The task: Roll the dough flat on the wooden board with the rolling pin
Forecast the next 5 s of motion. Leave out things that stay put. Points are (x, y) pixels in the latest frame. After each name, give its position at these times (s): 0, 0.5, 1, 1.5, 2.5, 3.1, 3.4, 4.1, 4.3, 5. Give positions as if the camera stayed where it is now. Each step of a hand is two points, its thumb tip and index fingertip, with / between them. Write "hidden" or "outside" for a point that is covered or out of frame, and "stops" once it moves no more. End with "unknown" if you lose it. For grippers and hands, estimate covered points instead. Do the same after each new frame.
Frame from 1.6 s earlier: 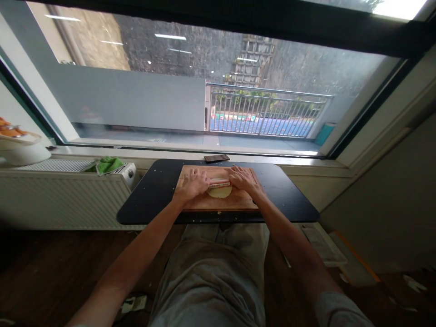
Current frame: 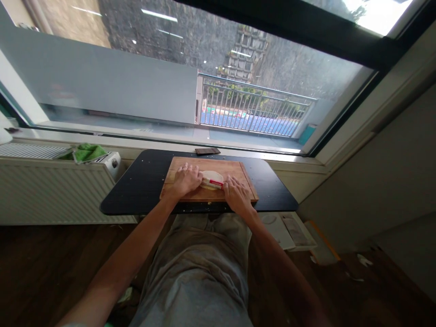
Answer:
left hand: (200, 172)/(197, 172) (201, 170)/(199, 169) (200, 168)/(199, 161) (201, 176)/(198, 173) (200, 172)/(199, 167) (202, 171)/(201, 168) (208, 174)/(205, 167) (204, 186)/(206, 175) stops
right hand: (225, 183)/(225, 177) (224, 184)/(223, 177) (226, 173)/(221, 166) (226, 179)/(224, 174) (226, 178)/(224, 175) (216, 183)/(218, 170) (213, 189)/(215, 173) (212, 188)/(211, 173) stops

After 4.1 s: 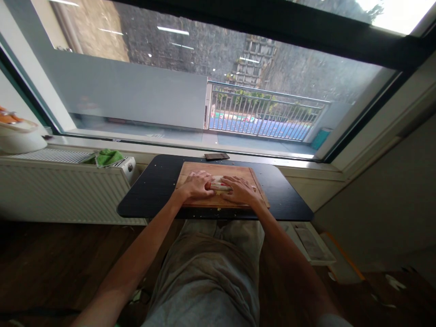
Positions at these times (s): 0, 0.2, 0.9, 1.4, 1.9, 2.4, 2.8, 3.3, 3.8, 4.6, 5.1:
left hand: (213, 192)/(215, 181) (213, 192)/(215, 181) (214, 191)/(215, 181) (216, 191)/(215, 181) (215, 191)/(214, 181) (212, 191)/(214, 183) (214, 191)/(214, 183) (214, 191)/(215, 182) (210, 191)/(216, 180) (215, 191)/(215, 178) (212, 180)/(214, 180)
right hand: (221, 194)/(220, 179) (221, 194)/(219, 179) (219, 193)/(219, 180) (218, 192)/(219, 180) (219, 193)/(218, 179) (219, 193)/(219, 180) (219, 193)/(217, 179) (218, 192)/(215, 179) (215, 192)/(215, 179) (216, 181)/(215, 172) (224, 181)/(221, 171)

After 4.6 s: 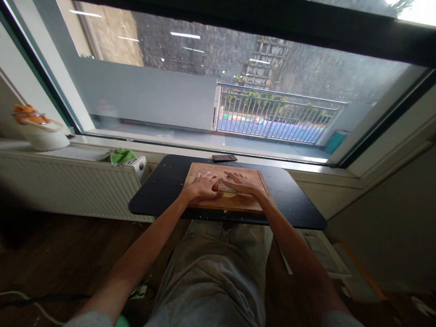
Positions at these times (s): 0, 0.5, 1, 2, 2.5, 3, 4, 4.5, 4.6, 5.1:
left hand: (222, 193)/(222, 180) (219, 182)/(221, 181) (219, 190)/(219, 183) (221, 182)/(224, 169) (220, 180)/(222, 172) (222, 182)/(218, 183) (222, 186)/(220, 182) stops
right hand: (222, 183)/(222, 173) (231, 183)/(228, 173) (232, 186)/(230, 176) (231, 178)/(231, 170) (241, 179)/(241, 173) (241, 182)/(239, 178) (240, 194)/(233, 189) (238, 191)/(234, 193) (237, 190)/(235, 194) (238, 191)/(233, 191)

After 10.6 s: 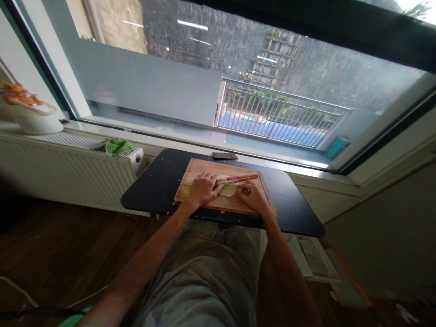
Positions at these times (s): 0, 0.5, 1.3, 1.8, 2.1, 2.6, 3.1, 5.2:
wooden rolling pin with red label: (224, 181) (224, 180) (224, 180) (224, 181) (224, 182) (226, 186) (227, 192) (225, 187)
left hand: (222, 184)/(216, 183) (222, 185)/(215, 182) (221, 184)/(216, 183) (222, 184)/(216, 182) (223, 185)/(223, 179) (225, 184)/(221, 184) (219, 183)/(215, 182) (226, 193)/(224, 179)
right hand: (237, 190)/(234, 187) (238, 189)/(234, 187) (234, 193)/(235, 188) (237, 191)/(234, 186) (250, 183)/(243, 180) (245, 178)/(242, 172) (248, 191)/(246, 179) unknown

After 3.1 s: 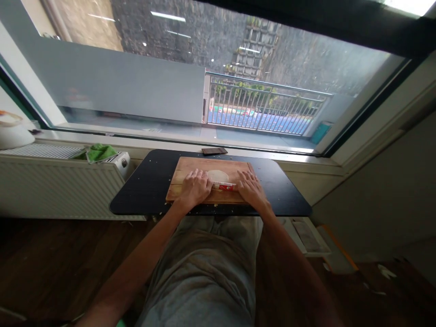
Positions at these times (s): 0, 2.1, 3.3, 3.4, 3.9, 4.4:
left hand: (210, 178)/(207, 178) (218, 187)/(215, 174) (217, 187)/(215, 177) stops

